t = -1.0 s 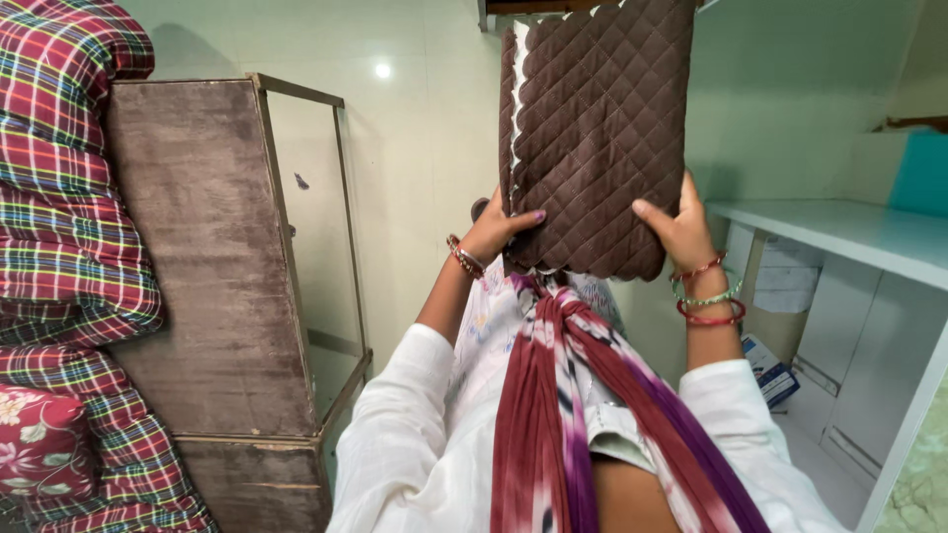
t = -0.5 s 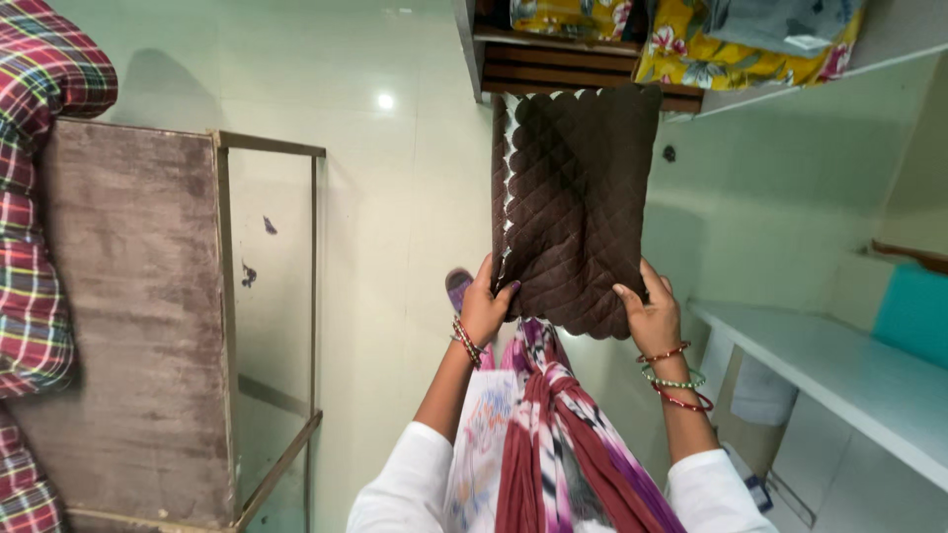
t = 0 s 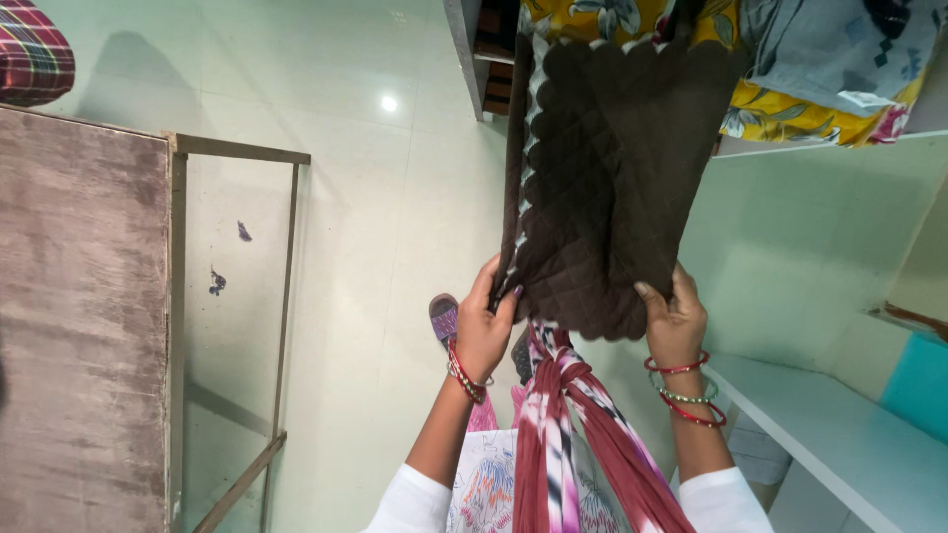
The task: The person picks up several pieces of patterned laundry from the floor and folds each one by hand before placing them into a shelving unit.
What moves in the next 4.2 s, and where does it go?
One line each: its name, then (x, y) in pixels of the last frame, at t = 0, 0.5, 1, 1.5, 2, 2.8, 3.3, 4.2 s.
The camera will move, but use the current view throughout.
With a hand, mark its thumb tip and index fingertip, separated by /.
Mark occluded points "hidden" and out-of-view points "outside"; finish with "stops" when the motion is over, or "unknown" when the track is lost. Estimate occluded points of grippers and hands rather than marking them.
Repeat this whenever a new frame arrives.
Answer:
brown quilted cloth with scalloped edge: (615, 185) (618, 112) (590, 74) (592, 69) outside outside outside hidden
left hand: (513, 292)/(508, 252) (520, 218)/(511, 179) (509, 72)/(485, 52) (506, 66)/(503, 59) (553, 323)/(547, 298) (629, 449)/(637, 430) outside outside
right hand: (640, 285)/(661, 253) (654, 205)/(678, 169) (657, 82)/(687, 33) (659, 71)/(656, 60) (608, 326)/(602, 307) outside/(644, 511) outside outside

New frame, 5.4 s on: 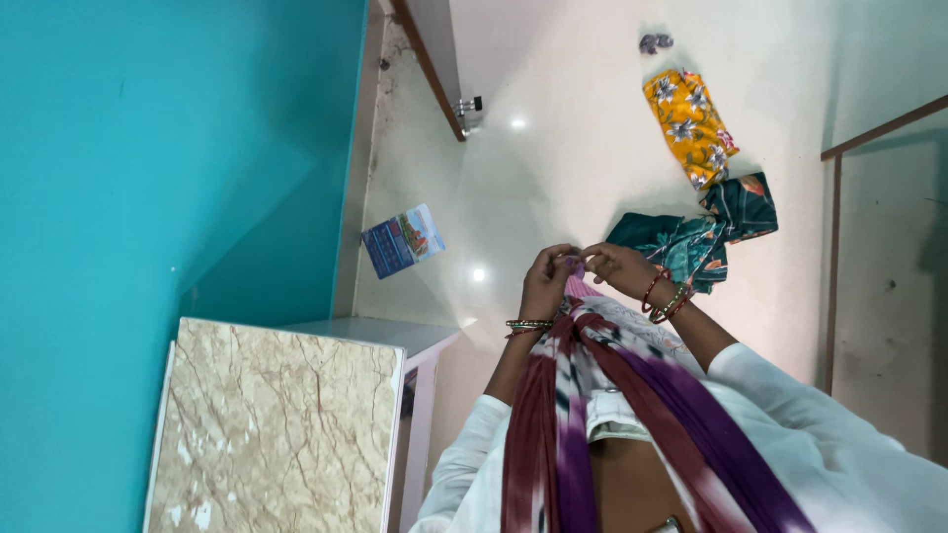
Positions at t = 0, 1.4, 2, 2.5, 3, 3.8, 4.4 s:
yellow floral cloth: (690, 127) (690, 127) (690, 127) (690, 127) (688, 160) outside (718, 21)
left hand: (566, 265)/(567, 251) (617, 34)/(622, 29) (718, 15)/(724, 9) (672, 103)/(680, 86) (652, 106)/(662, 78) outside outside
right hand: (594, 266)/(583, 258) (629, 50)/(632, 39) (711, 36)/(708, 35) (685, 108)/(685, 102) (664, 137)/(664, 136) outside (731, 16)/(741, 4)

